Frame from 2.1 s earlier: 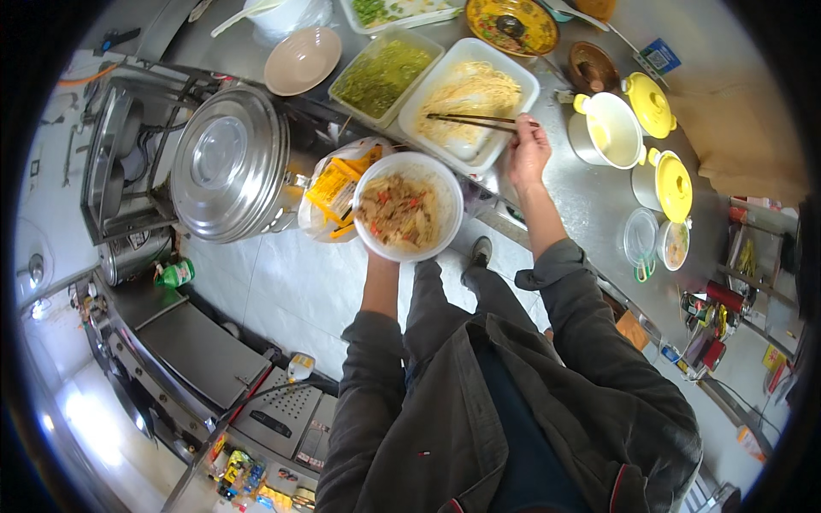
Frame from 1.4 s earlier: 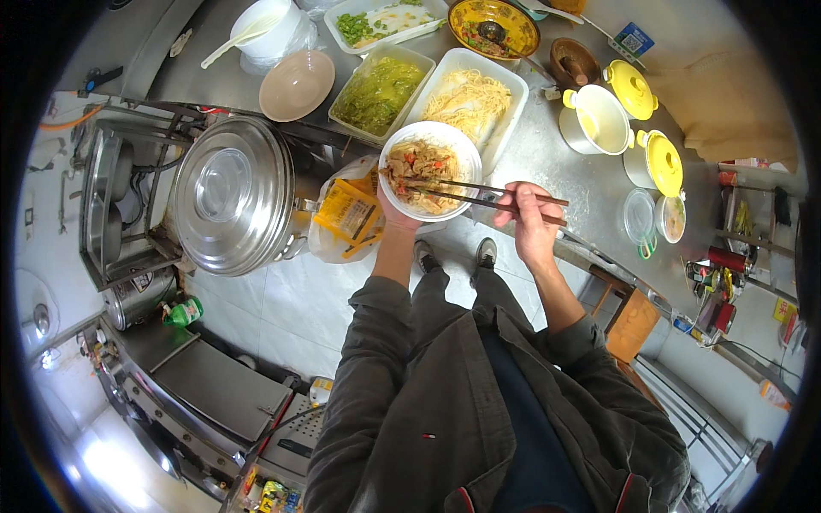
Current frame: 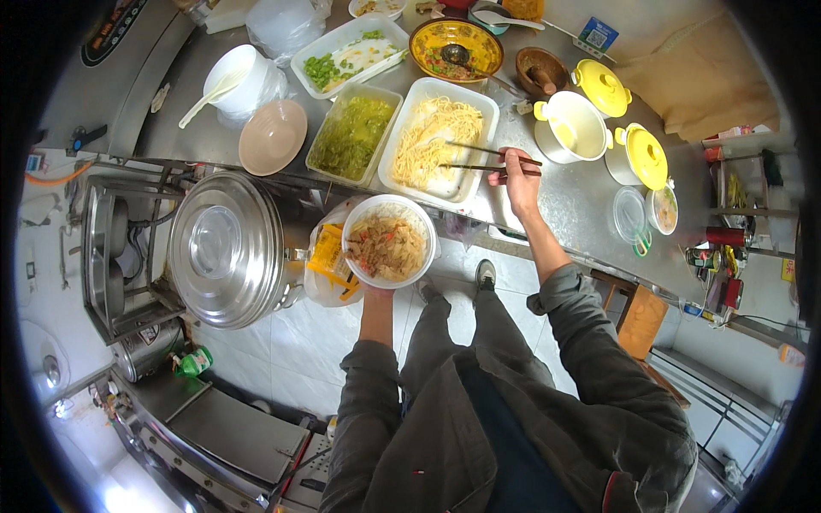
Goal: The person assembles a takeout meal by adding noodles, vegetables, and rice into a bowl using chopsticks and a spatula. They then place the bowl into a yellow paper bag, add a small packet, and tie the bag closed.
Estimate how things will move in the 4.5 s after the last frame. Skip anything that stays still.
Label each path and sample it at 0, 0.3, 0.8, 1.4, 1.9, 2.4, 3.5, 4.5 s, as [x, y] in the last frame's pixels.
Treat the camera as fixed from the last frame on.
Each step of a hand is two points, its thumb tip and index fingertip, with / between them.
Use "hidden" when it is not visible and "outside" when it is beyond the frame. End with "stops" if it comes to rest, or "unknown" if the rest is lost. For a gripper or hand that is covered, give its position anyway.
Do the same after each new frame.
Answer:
white takeout bowl of rice and meat: [389, 241] [385, 248] [387, 255] [384, 228] [386, 220] [398, 221] [389, 229] [384, 226]
pair of dark chopsticks: [493, 160] [470, 150] [472, 166] [458, 170] [476, 169] [465, 184] [463, 169] [461, 170]
left hand: [345, 247]/[371, 222] [340, 256]/[368, 229] [342, 263]/[370, 237] [341, 235]/[368, 213] [341, 227]/[369, 205] [347, 216]/[378, 196] [341, 234]/[369, 213] [339, 233]/[365, 211]
right hand: [510, 150]/[500, 150] [481, 143]/[475, 143] [490, 157]/[479, 156] [473, 158]/[462, 163] [495, 159]/[482, 161] [486, 163]/[471, 170] [476, 158]/[466, 161] [481, 158]/[470, 162]

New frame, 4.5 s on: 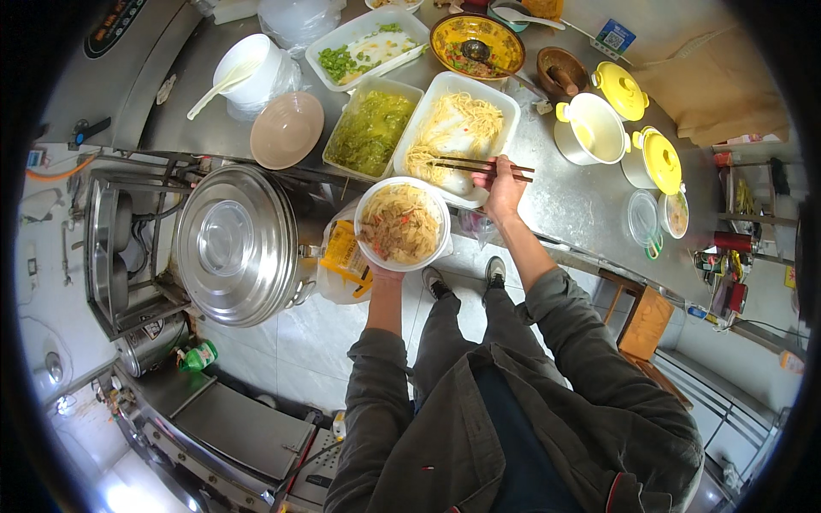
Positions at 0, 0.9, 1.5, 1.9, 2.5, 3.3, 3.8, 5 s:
white takeout bowl of rice and meat: [402, 223] [416, 214] [410, 212] [398, 224] [397, 229] [404, 217] [409, 209] [390, 209]
pair of dark chopsticks: [482, 168] [500, 213] [509, 198] [470, 165] [488, 161] [502, 170] [504, 207] [446, 257]
left hand: [356, 229]/[382, 207] [367, 218]/[396, 193] [361, 218]/[392, 193] [352, 231]/[379, 208] [351, 236]/[378, 212] unknown
right hand: [503, 157]/[492, 160] [532, 207]/[516, 201] [550, 194]/[529, 190] [487, 153]/[476, 157] [507, 150]/[496, 151] [531, 163]/[518, 164] [545, 201]/[523, 196] [461, 280]/[457, 269]

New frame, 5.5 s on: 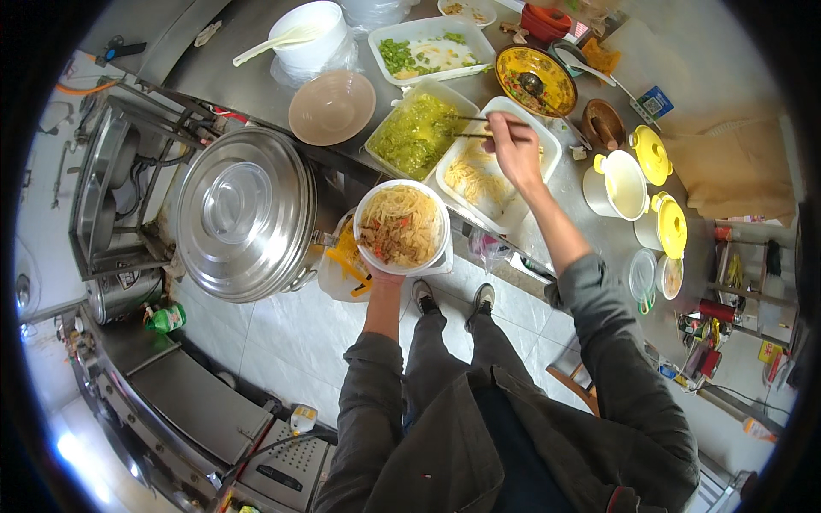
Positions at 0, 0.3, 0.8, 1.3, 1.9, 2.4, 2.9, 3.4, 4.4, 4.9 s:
white takeout bowl of rice and meat: [402, 227] [392, 226] [386, 221] [380, 217] [376, 199] [380, 195] [376, 199] [371, 201] [361, 224] [370, 202]
pair of dark chopsticks: [488, 128] [469, 132] [465, 139] [463, 146] [492, 138] [465, 200] [473, 216] [479, 232] [439, 158] [477, 153]
right hand: [494, 116]/[487, 124] [477, 114]/[468, 124] [481, 121]/[468, 128] [483, 131]/[470, 137] [524, 125]/[504, 129] [488, 189]/[473, 189] [496, 210]/[479, 207] [513, 229]/[493, 223] [468, 148]/[451, 152] [525, 147]/[501, 150]

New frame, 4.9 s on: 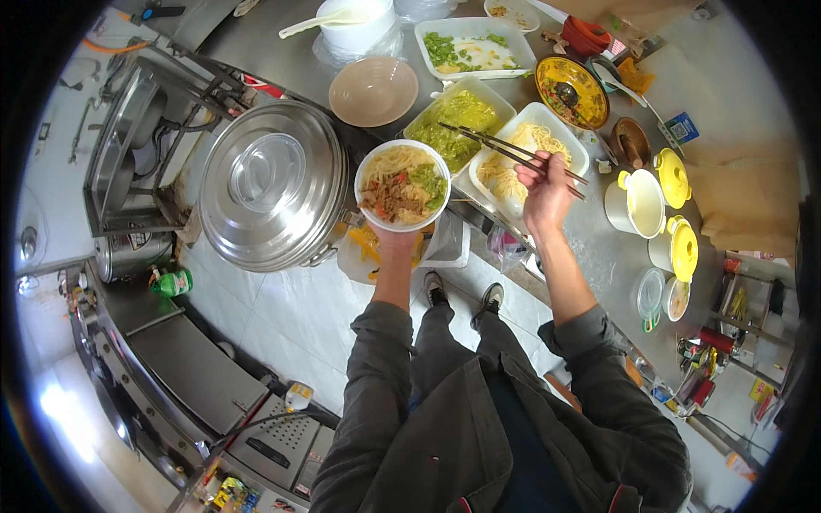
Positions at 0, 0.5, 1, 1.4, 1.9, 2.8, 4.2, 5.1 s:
white takeout bowl of rice and meat: [403, 186] [409, 186] [416, 192] [479, 223] [578, 276] [588, 262] stops
pair of dark chopsticks: [516, 154] [521, 194] [554, 196] [538, 188] [549, 188] stops
clear round plastic lid: [650, 292] [650, 292] [650, 292] [650, 292] [650, 292] [663, 306] [592, 262] [594, 259]
left hand: [361, 196]/[386, 170] [366, 198]/[393, 170] [372, 199]/[401, 174] [433, 206]/[467, 196] [541, 229]/[560, 237] [548, 284]/[548, 279] [568, 241]/[563, 237] [578, 247]/[567, 226]
right hand: [561, 156]/[538, 154] [554, 188]/[531, 188] [588, 199]/[567, 194] [559, 193]/[533, 193] [626, 292]/[600, 274] [670, 324]/[673, 318] [613, 263]/[603, 268] [617, 256]/[623, 245]

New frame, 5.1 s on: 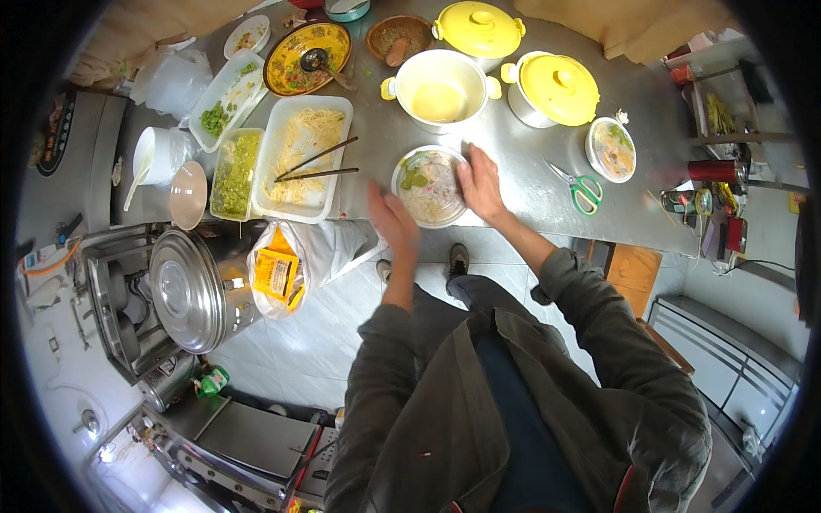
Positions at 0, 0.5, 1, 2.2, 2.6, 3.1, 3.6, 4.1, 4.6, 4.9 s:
white takeout bowl of rice and meat: [431, 187] [437, 211] [609, 230] [657, 202] [689, 222] [689, 222] [666, 203] [665, 254] [660, 255] [648, 221]
clear round plastic lid: [431, 185] [439, 210] [611, 230] [658, 202] [690, 222] [690, 222] [667, 202] [665, 254] [660, 255] [649, 221]
yellow takeout bag: hidden hidden hidden hidden [690, 184] [581, 212] [601, 216] [630, 202] [631, 211] [620, 216]
left hand: [392, 191]/[373, 178] [382, 201]/[396, 194] unknown
right hand: [460, 161]/[468, 141] [453, 195]/[460, 191] [623, 240]/[614, 236] [660, 209]/[654, 208] [694, 285]/[703, 256] [623, 227]/[611, 226] [645, 197]/[635, 207] [641, 238]/[633, 237] [656, 247]/[643, 250] [646, 221]/[633, 225]

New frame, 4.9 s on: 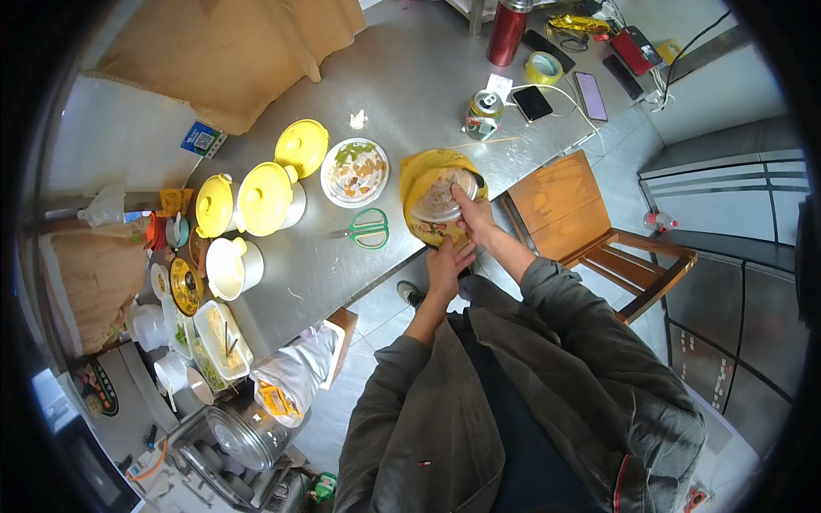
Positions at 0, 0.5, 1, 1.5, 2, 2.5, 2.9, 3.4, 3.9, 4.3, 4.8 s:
white takeout bowl of rice and meat: [444, 195] [452, 212] [452, 212] hidden hidden hidden hidden hidden hidden hidden hidden
clear round plastic lid: [444, 194] [452, 212] [452, 212] hidden hidden hidden hidden hidden hidden hidden hidden
lidded takeout bowl with orange and green toppings: [354, 172] [354, 172] [346, 165] [461, 189] [447, 178] [434, 172] stops
yellow takeout bag: [441, 200] [440, 206] [457, 177] [422, 182] [441, 176] [444, 184] [446, 183] [424, 175] [431, 179] stops
left hand: [450, 237]/[460, 234] [433, 196]/[417, 194] [433, 199]/[426, 194] [415, 163]/[411, 160] [407, 160]/[403, 161] [409, 168]/[396, 168] [412, 161]/[402, 168] [385, 150]/[372, 161] [357, 164]/[351, 168] [367, 169]/[362, 173] [358, 164]/[349, 165]
right hand: [455, 187]/[453, 200] [418, 164]/[421, 153] [349, 161]/[363, 170] [480, 180]/[482, 197] [458, 195]/[457, 192] [487, 176]/[501, 183] [491, 179]/[495, 177] [464, 174]/[464, 177] outside outside outside

